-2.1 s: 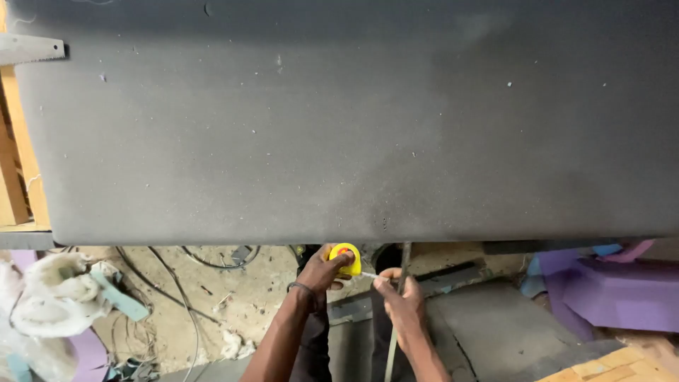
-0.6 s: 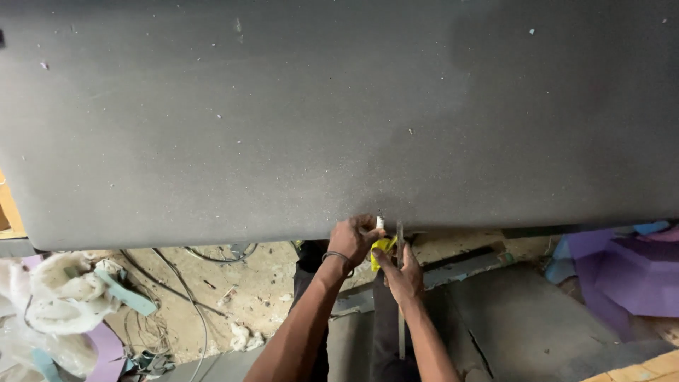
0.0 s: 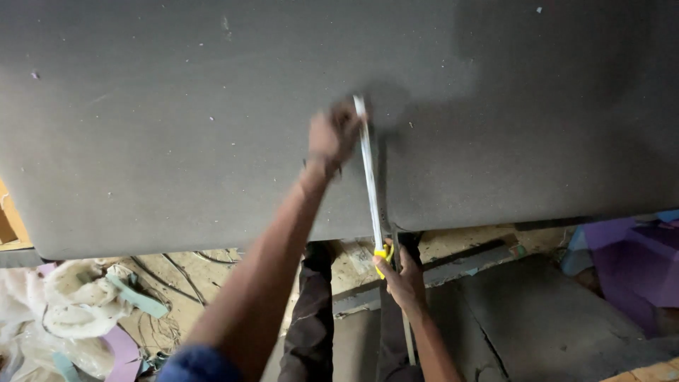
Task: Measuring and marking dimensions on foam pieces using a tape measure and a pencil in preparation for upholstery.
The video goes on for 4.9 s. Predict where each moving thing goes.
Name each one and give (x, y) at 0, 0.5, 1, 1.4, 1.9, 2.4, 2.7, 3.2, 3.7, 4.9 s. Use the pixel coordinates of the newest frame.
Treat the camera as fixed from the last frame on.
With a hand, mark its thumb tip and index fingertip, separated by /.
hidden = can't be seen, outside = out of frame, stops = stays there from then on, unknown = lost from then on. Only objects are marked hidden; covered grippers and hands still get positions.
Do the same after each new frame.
yellow tape measure: (373, 202) (371, 167) (372, 161) (371, 153) (372, 112) (366, 64) (359, 47) (355, 56) (355, 51) (359, 90)
thin metal hacksaw blade: (403, 295) (398, 262) (399, 256) (407, 266) (391, 123) (392, 116) (390, 110) (384, 114) (384, 106) (359, 36)
left hand: (361, 117)/(362, 126) (357, 12)/(328, 19) (355, 3)/(324, 10) (358, 7)/(334, 18) outside outside outside outside outside outside
right hand: (372, 256)/(386, 243) (380, 253)/(391, 250) (382, 249)/(394, 244) (389, 254)/(397, 253) (371, 125)/(377, 136) (372, 79)/(370, 95) (369, 81)/(369, 94) (362, 78)/(363, 92) (361, 71)/(363, 77) (342, 31)/(351, 9)

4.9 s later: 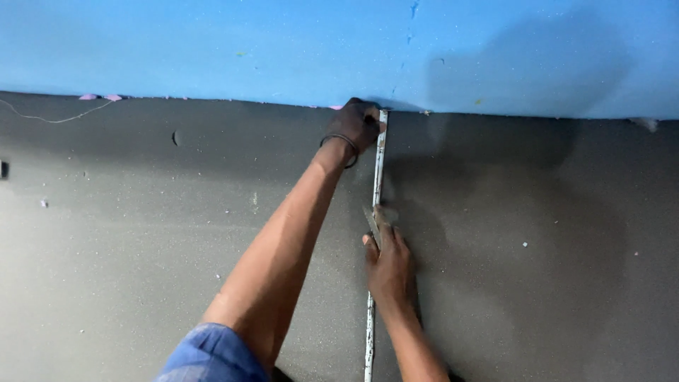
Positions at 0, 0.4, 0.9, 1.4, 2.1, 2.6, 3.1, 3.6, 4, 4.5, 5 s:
yellow tape measure: (372, 286) (370, 290) (371, 288) (372, 281) (376, 265) (378, 283) (373, 334) (369, 347) (366, 350) (366, 350) (367, 344)
thin metal hacksaw blade: (380, 244) (385, 247) (389, 246) (400, 248) (384, 203) (408, 207) outside outside outside outside outside
left hand: (375, 114)/(378, 113) (378, 114)/(374, 117) (373, 115)/(379, 114) (378, 119)/(371, 103) (376, 306)/(379, 232) (379, 305)/(383, 231) (380, 303)/(378, 230) (379, 324)/(375, 248) (374, 328)/(373, 252) (372, 335)/(374, 252) (373, 340)/(375, 252)
right hand: (366, 238)/(376, 217) (368, 226)/(370, 215) (370, 225)/(373, 212) (374, 215)/(374, 207) (378, 205)/(379, 198) (397, 214)/(404, 217) outside outside outside outside outside

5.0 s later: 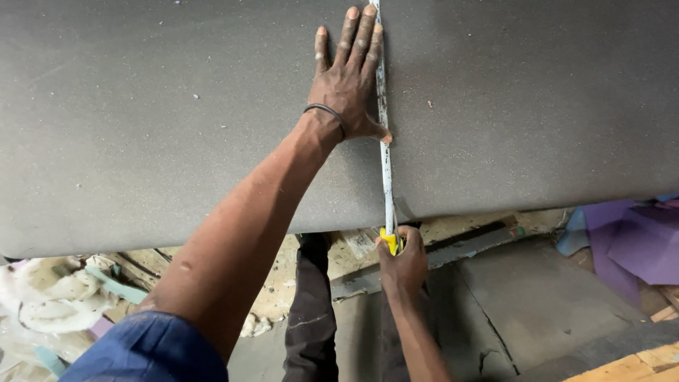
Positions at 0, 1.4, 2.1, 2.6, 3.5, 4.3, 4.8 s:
yellow tape measure: (386, 159) (385, 79) (386, 77) (386, 100) (387, 127) (386, 102) (379, 70)
thin metal hacksaw blade: (399, 236) outside outside (414, 147) (413, 246) (444, 202) (402, 9)
right hand: (381, 240)/(398, 232) outside outside (409, 152)/(406, 106) (417, 276)/(416, 233) (444, 239)/(439, 226) (380, 23)/(395, 38)

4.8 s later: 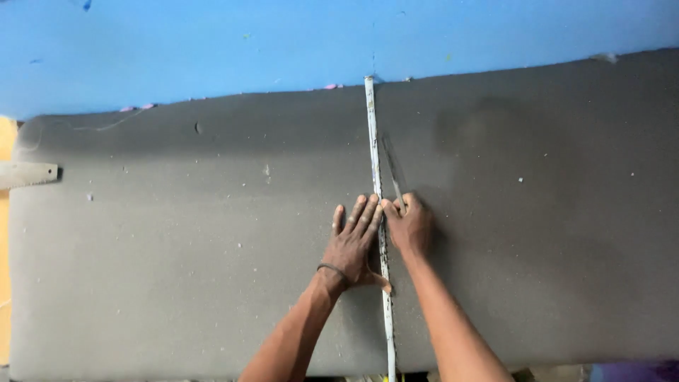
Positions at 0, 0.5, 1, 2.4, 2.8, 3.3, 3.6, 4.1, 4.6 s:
yellow tape measure: (382, 233) (379, 176) (377, 183) stops
thin metal hacksaw blade: (398, 193) (400, 182) (397, 198) (395, 94) (390, 85) (390, 110) (389, 108) (395, 146) (394, 144)
left hand: (387, 291)/(383, 207) (392, 285)/(383, 200) (382, 156)/(373, 96) (387, 173)/(378, 105) stops
right hand: (382, 201)/(393, 210) (384, 193)/(404, 212) (382, 201)/(404, 222) (394, 105)/(396, 107) (389, 96)/(390, 99) (391, 122)/(391, 124) (390, 118)/(390, 120) (393, 142)/(394, 142) (386, 133)/(389, 135)

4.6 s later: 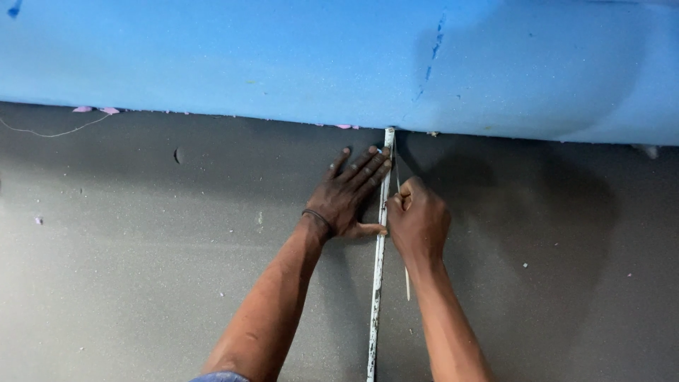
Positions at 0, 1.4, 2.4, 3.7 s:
thin metal hacksaw blade: (402, 218) (401, 200) (402, 189) (407, 209)

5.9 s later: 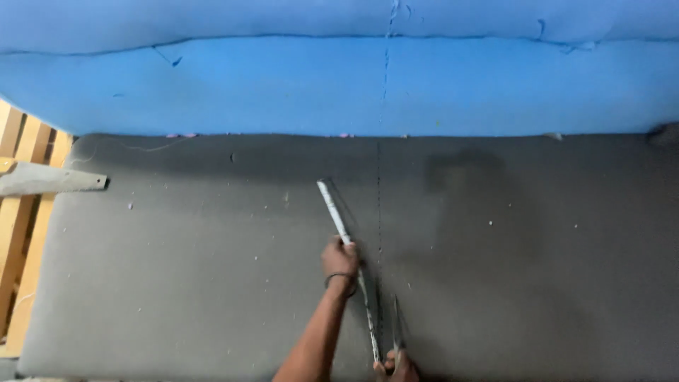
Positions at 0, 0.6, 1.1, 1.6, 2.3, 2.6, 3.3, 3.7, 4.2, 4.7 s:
yellow tape measure: (359, 271) (322, 376) outside outside hidden hidden hidden hidden hidden hidden
thin metal hacksaw blade: (397, 340) outside outside outside hidden hidden hidden hidden hidden hidden
left hand: (349, 244)/(347, 243) (321, 379)/(323, 370) outside outside unknown
right hand: (373, 359)/(388, 355) outside outside outside unknown

